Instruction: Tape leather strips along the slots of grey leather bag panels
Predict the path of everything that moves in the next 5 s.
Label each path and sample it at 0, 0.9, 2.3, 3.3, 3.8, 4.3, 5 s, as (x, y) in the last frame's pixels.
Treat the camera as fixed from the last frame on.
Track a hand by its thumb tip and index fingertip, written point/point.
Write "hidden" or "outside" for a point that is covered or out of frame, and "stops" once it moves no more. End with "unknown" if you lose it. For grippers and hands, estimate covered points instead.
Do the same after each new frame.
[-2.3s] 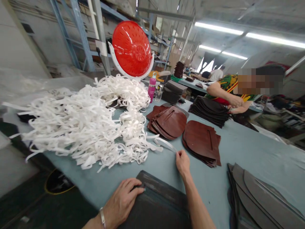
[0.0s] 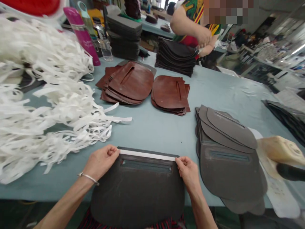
white tape strip: (147, 155) (149, 156) (135, 152) (147, 158) (138, 154) (141, 154) (147, 156)
left hand: (119, 151)/(116, 154) (116, 151)/(116, 154) (121, 157)/(124, 149) (122, 156)/(126, 144) (123, 158)/(131, 148) (122, 158)/(126, 148) (91, 140)/(95, 131)
right hand: (176, 157)/(178, 163) (175, 157)/(177, 164) (144, 152)/(151, 154) (172, 178)/(167, 169) (146, 162)/(142, 155) (151, 157)/(157, 158) (111, 140)/(119, 143)

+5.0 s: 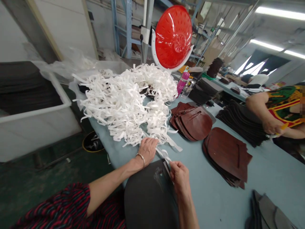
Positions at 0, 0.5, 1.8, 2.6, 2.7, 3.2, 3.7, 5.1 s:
white tape strip: (164, 157) (174, 186) (194, 193) (215, 225) (215, 221) (202, 217) outside outside
left hand: (155, 148)/(160, 143) (151, 144)/(154, 139) (197, 198)/(197, 191) (175, 148)/(174, 148) (175, 146)/(174, 146) (219, 219)/(208, 212) unknown
right hand: (169, 160)/(172, 166) (186, 187)/(188, 189) (204, 195)/(202, 200) outside outside (216, 220)/(208, 219) outside outside

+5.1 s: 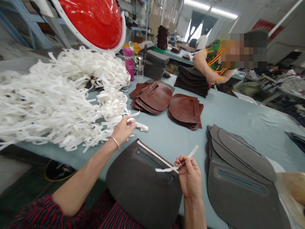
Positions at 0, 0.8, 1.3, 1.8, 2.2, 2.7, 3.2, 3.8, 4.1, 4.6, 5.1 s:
grey leather bag panel with slot: (145, 184) (145, 184) (145, 184) (145, 184) (145, 184) (145, 184) (145, 184) (145, 184) (145, 184) (145, 184) (149, 175)
white tape strip: (177, 166) (156, 165) (156, 169) (161, 168) (161, 167) (161, 167) (161, 167) (161, 167) (161, 167) (157, 161) (156, 158)
left hand: (138, 125)/(134, 121) (145, 154)/(145, 156) (140, 157)/(139, 160) (140, 155)/(139, 158) (141, 154)/(139, 157) (141, 154)/(139, 158) (140, 155)/(139, 155) (144, 175)/(151, 161) (150, 175)/(152, 161) (154, 178)/(159, 163) (142, 148)/(142, 137)
right hand: (188, 157)/(186, 160) (169, 171)/(168, 175) (173, 176)/(173, 180) (179, 178)/(180, 182) (179, 176)/(181, 182) (179, 176)/(181, 182) (180, 176)/(181, 183) (183, 179)/(182, 184) (182, 180)/(182, 184) (171, 180)/(166, 172) (163, 167)/(162, 162)

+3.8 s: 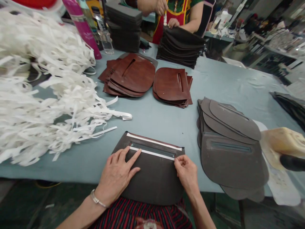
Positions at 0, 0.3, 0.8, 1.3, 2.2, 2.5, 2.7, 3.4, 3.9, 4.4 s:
grey leather bag panel with slot: (150, 170) (150, 170) (150, 170) (139, 169) (139, 162) stops
white tape strip: (152, 153) (152, 153) (145, 149) (142, 147) (153, 157) (140, 147) (145, 150) (150, 152) (149, 148) (148, 147)
left hand: (135, 166)/(140, 151) (141, 165)/(142, 150) (146, 166)/(149, 150) (124, 140)/(122, 128) (128, 140)/(133, 131) (130, 141)/(137, 133) (130, 141)/(137, 134) (130, 142)/(139, 134) (162, 168)/(168, 162) (163, 170)/(167, 163)
right hand: (176, 159)/(176, 164) (176, 160)/(176, 164) (164, 163)/(158, 157) (153, 153)/(152, 149) (134, 136)/(131, 132) (154, 157)/(147, 149) (166, 169)/(160, 160) (169, 174)/(163, 165) (174, 171)/(170, 169) (173, 173)/(167, 168)

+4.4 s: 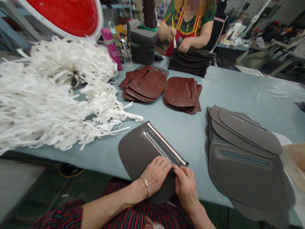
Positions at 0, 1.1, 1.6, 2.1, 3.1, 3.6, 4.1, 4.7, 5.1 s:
grey leather bag panel with slot: (148, 159) (144, 157) (163, 152) (147, 149) (149, 157) stops
white tape strip: (156, 147) (143, 160) stops
white tape strip: hidden hidden hidden hidden (137, 146) (141, 148) (148, 148) (133, 128) (123, 124)
left hand: (169, 171)/(173, 165) (152, 168)/(152, 147) (157, 140)/(158, 139) (118, 131)/(121, 129) (101, 129)/(105, 125) (106, 142)/(113, 126) (136, 143)/(136, 145) (125, 130)/(127, 133) (118, 128)/(120, 132)
right hand: (178, 175)/(173, 169) (171, 164)/(168, 159) unknown

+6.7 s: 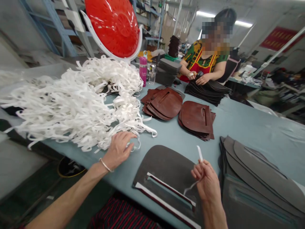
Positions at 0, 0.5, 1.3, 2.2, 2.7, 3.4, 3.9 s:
grey leather bag panel with slot: (169, 183) (174, 174) (174, 172) stops
white tape strip: (198, 172) (195, 178) (168, 189) (168, 185) stops
left hand: (134, 145)/(138, 140) (157, 158)/(160, 155) (150, 172)/(149, 176) (145, 166)/(146, 168) (145, 166)/(145, 168) (143, 175)/(152, 170) (143, 182)/(159, 175)
right hand: (201, 162)/(201, 164) (192, 171)/(192, 174) (186, 203)/(186, 207) (188, 200)/(190, 206) (188, 200)/(190, 207) (192, 202)/(192, 209) (192, 202)/(193, 209)

